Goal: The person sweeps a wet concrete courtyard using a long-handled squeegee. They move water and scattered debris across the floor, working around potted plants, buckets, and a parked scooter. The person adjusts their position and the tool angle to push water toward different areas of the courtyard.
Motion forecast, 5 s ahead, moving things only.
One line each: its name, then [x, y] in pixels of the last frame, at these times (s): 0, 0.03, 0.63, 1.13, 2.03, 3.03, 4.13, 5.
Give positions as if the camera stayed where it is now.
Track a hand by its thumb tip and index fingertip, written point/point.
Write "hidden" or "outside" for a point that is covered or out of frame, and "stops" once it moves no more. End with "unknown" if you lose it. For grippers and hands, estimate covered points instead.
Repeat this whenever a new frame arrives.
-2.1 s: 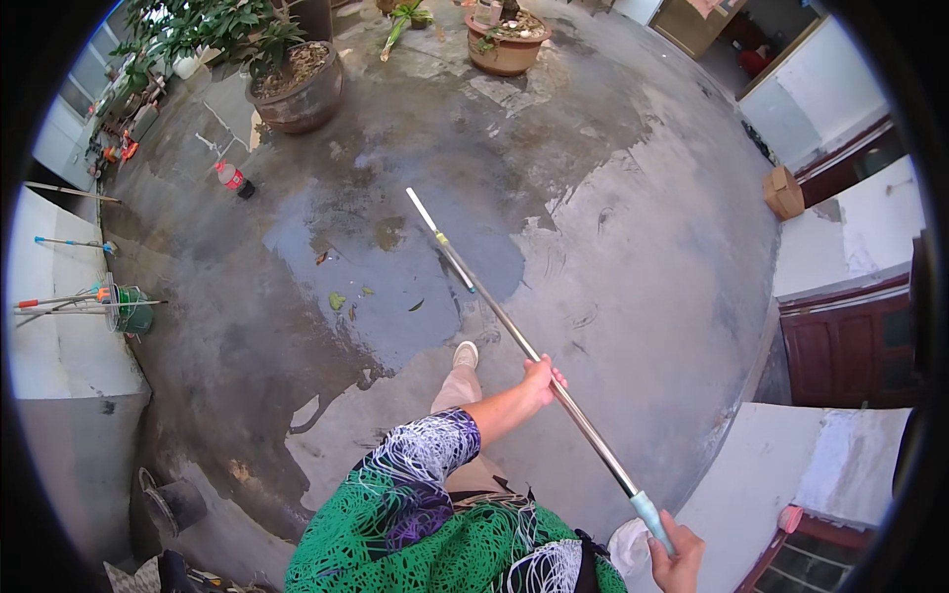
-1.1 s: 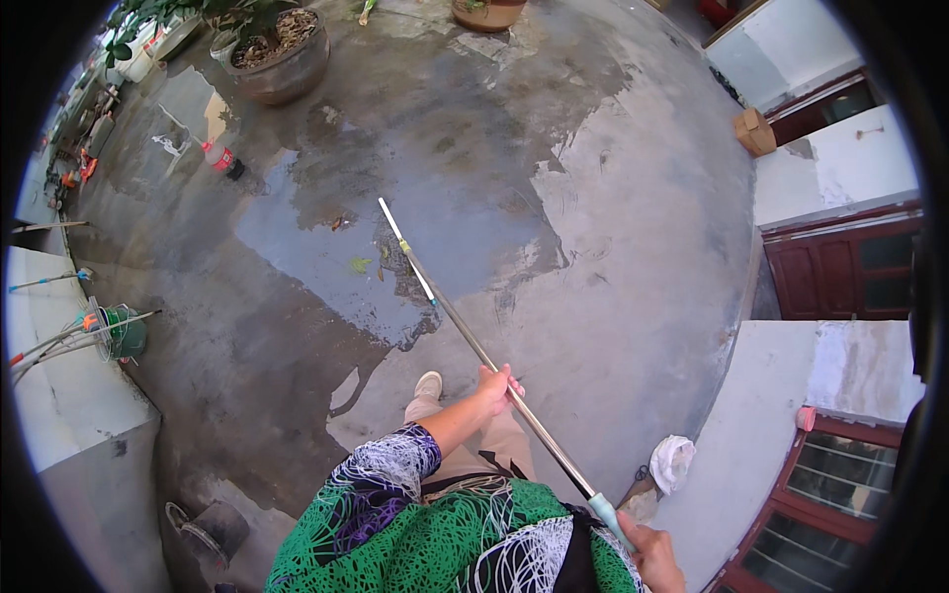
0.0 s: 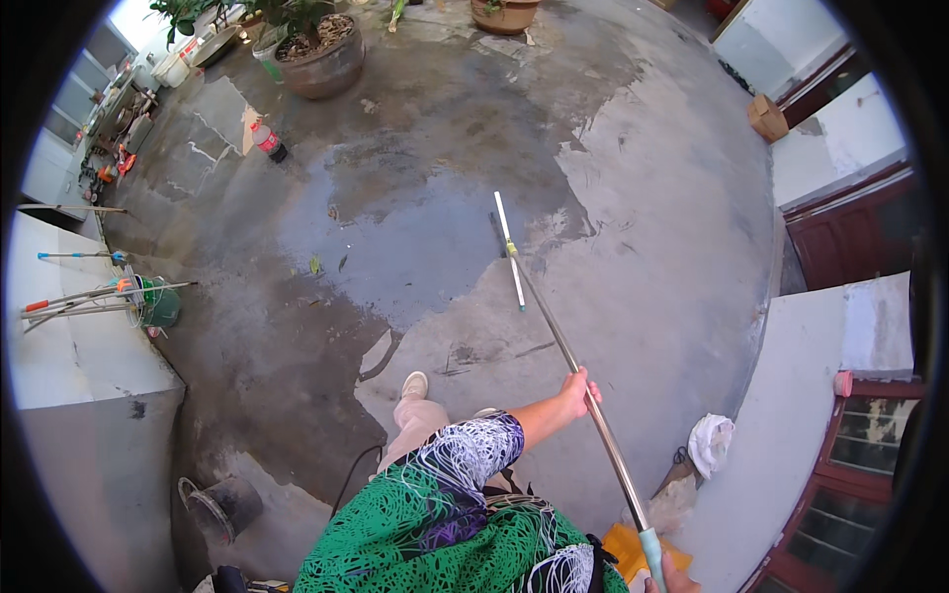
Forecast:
long-handled squeegee: [564, 348] [564, 350] [404, 374] [357, 357] [358, 270] [425, 219] [363, 154] [350, 75]
left hand: [577, 365]/[578, 375] [580, 369]/[580, 378] [438, 397]/[443, 406] [392, 360]/[395, 365] [409, 281]/[409, 289] [475, 233]/[476, 239] [396, 179]/[403, 175] [389, 84]/[391, 88]
right hand: [657, 575]/[671, 549] [651, 581]/[666, 554] outside/[529, 590] [502, 539]/[503, 512] [428, 446]/[429, 402] [523, 384]/[534, 349] [499, 104]/[488, 92] [427, 35]/[426, 34]

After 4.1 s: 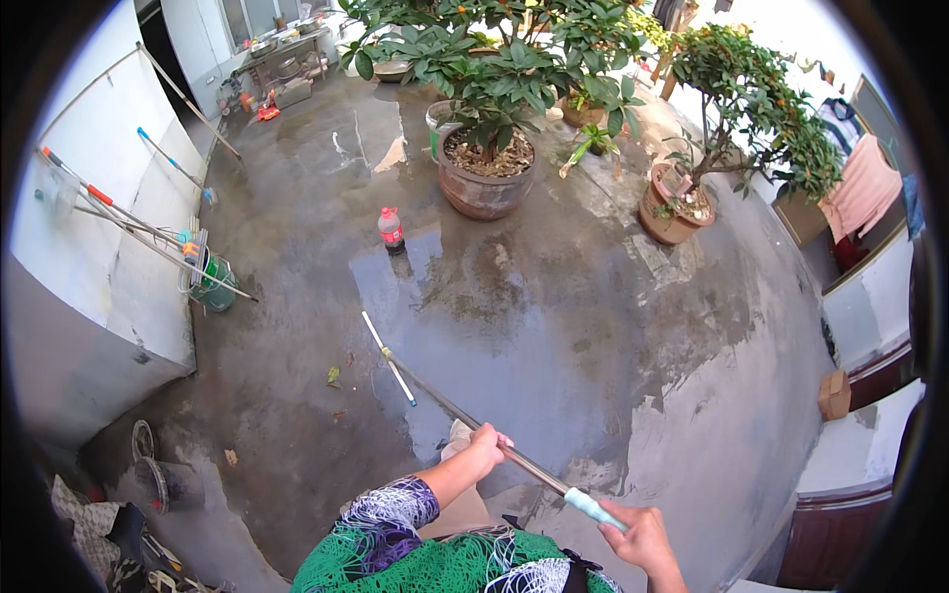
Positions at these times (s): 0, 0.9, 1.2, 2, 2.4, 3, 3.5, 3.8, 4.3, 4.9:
long-handled squeegee: [470, 423] [505, 287] [500, 329] [456, 451] [398, 459] [377, 429] [421, 551] [392, 584] [355, 505] [347, 537]
left hand: [486, 424]/[494, 428] [535, 305]/[534, 311] [525, 336]/[525, 343] [472, 429]/[480, 429] [413, 444]/[420, 442] [385, 397]/[394, 400] [421, 516]/[425, 516] [397, 555]/[402, 552] [376, 461]/[384, 470] [359, 497]/[366, 497]
right hand: [605, 529]/[608, 504] [606, 376]/[606, 360] [652, 395]/[646, 381] [616, 344]/[587, 340] [479, 344]/[460, 343] [491, 334]/[464, 332] [490, 452]/[467, 451] [422, 513]/[409, 508] [442, 429]/[432, 419] [399, 451]/[388, 445]

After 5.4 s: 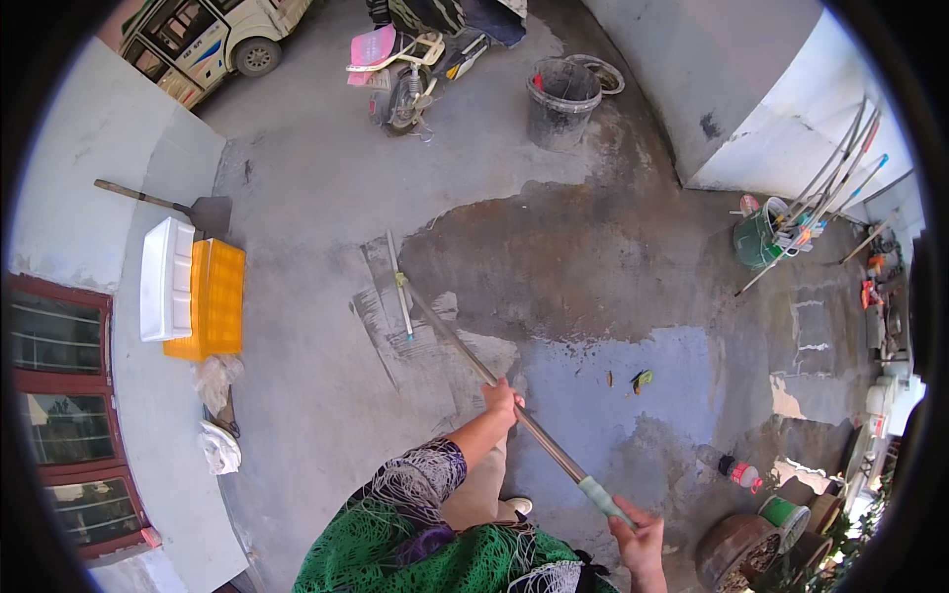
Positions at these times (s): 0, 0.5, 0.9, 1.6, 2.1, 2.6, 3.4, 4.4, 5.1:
long-handled squeegee: [488, 377] [570, 407] [571, 429] [582, 365] [608, 394] [541, 439] [518, 513] [489, 378] [434, 503]
left hand: [501, 377]/[499, 383] [591, 423]/[576, 427] [590, 440]/[576, 439] [590, 395]/[577, 397] [610, 426]/[594, 428] [536, 463]/[526, 463] [485, 520]/[480, 515] [471, 384]/[463, 381] [402, 502]/[399, 496]
right hand: [609, 523]/[614, 506] outside outside outside outside outside [316, 545]/[342, 553] [222, 435]/[246, 446] [224, 461]/[241, 478]

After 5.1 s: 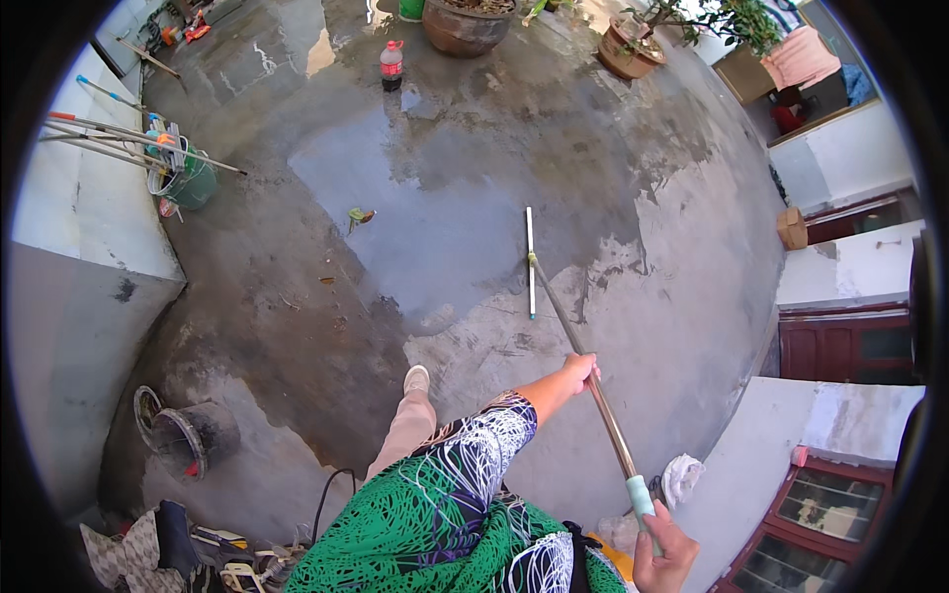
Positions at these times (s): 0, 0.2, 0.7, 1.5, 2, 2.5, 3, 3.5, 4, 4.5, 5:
long-handled squeegee: [575, 347] [548, 368] [478, 364] [390, 349] [361, 402] [368, 266] [383, 160] [352, 30] outside outside outside
green leaf: [359, 216] [359, 216] [359, 216] [286, 296] [268, 378] [290, 322] [290, 322] hidden hidden hidden hidden
left hand: [595, 354]/[593, 361] [568, 373]/[566, 381] [514, 360]/[512, 365] [420, 328]/[423, 338] [389, 370]/[393, 378] [416, 263]/[418, 271] [434, 191]/[434, 194] [388, 69]/[389, 70] [332, 22]/[332, 21] [283, 14]/[284, 11] [254, 8]/[255, 4]
right hand: [653, 535]/[656, 518] [655, 561]/[656, 547] [664, 557]/[660, 544] [569, 503]/[557, 496] [556, 517]/[543, 516] [611, 404]/[600, 391] [620, 145]/[601, 129] outside outside outside outside

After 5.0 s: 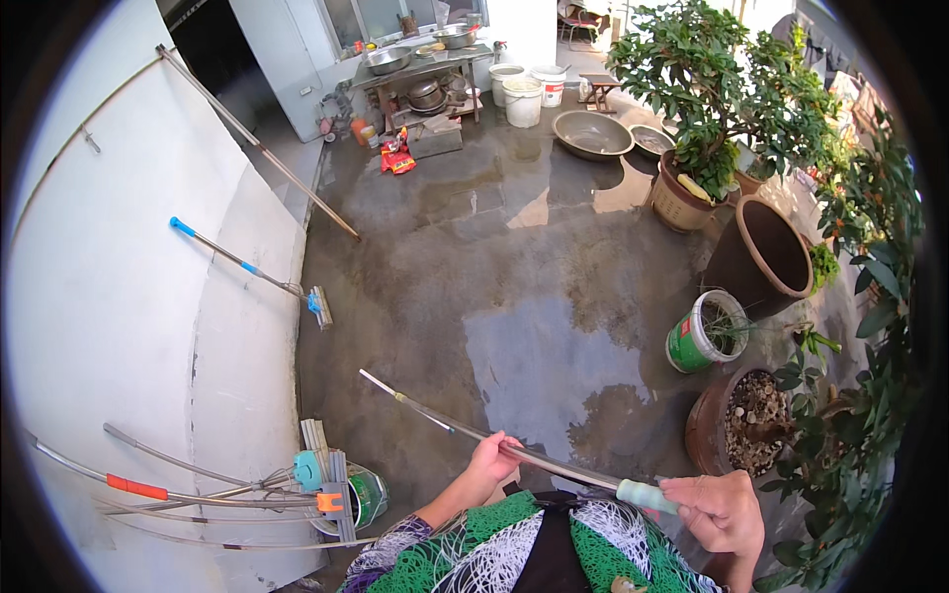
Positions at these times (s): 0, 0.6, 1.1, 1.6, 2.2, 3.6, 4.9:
long-handled squeegee: [480, 436] [506, 259] [495, 198] [461, 186] [454, 212] [397, 122] [378, 114]
left hand: [505, 430]/[509, 437] [535, 295]/[536, 298] [523, 234]/[523, 237] [482, 215]/[475, 217] [474, 245]/[462, 246] [417, 137]/[416, 139] [393, 121]/[382, 130]
right hand: [686, 509]/[681, 498] [660, 256]/[652, 255] [615, 172]/[603, 169] [511, 199]/[514, 205] [452, 241]/[461, 248] [443, 91]/[443, 97] [410, 89]/[409, 89]

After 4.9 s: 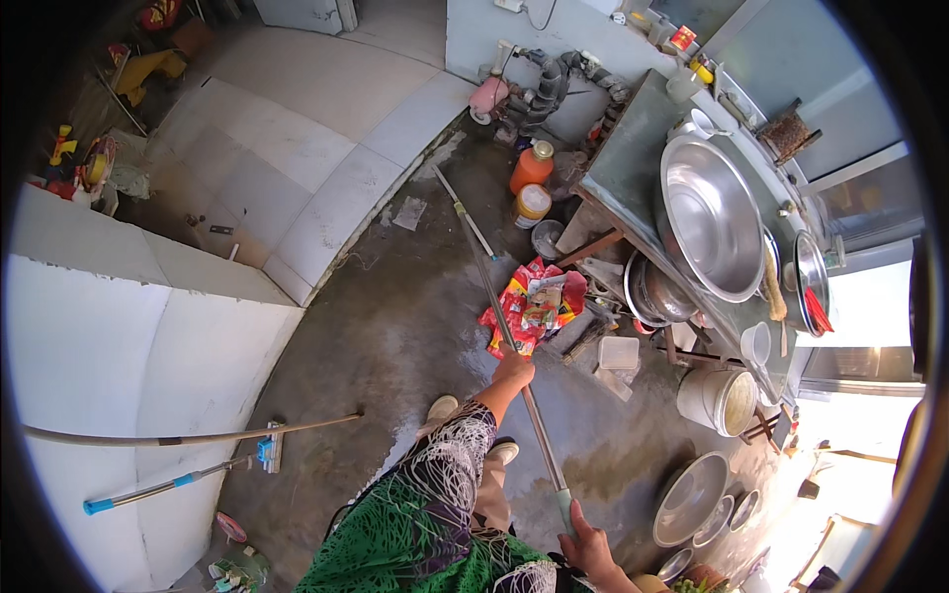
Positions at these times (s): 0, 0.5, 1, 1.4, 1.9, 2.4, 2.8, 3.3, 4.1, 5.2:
long-handled squeegee: [512, 344] [516, 396] [542, 289] [529, 265] [548, 275] [513, 300] [491, 338] [521, 326] [517, 366] [472, 392]
left hand: [525, 365]/[496, 341] [540, 417]/[511, 401] [567, 322]/[535, 302] [555, 297]/[538, 295] [579, 319]/[563, 308] [549, 349]/[526, 337] [549, 393]/[530, 394] [555, 352]/[532, 346] [554, 360]/[538, 361] [511, 381]/[495, 388]
right hand: [563, 541]/[578, 503] [619, 553]/[621, 528] [637, 495]/[643, 463] [601, 470]/[606, 438] [648, 388]/[642, 352] [616, 380]/[609, 346] [608, 421]/[601, 388] [635, 446]/[623, 417] [737, 446]/[723, 431] [726, 443]/[713, 437]

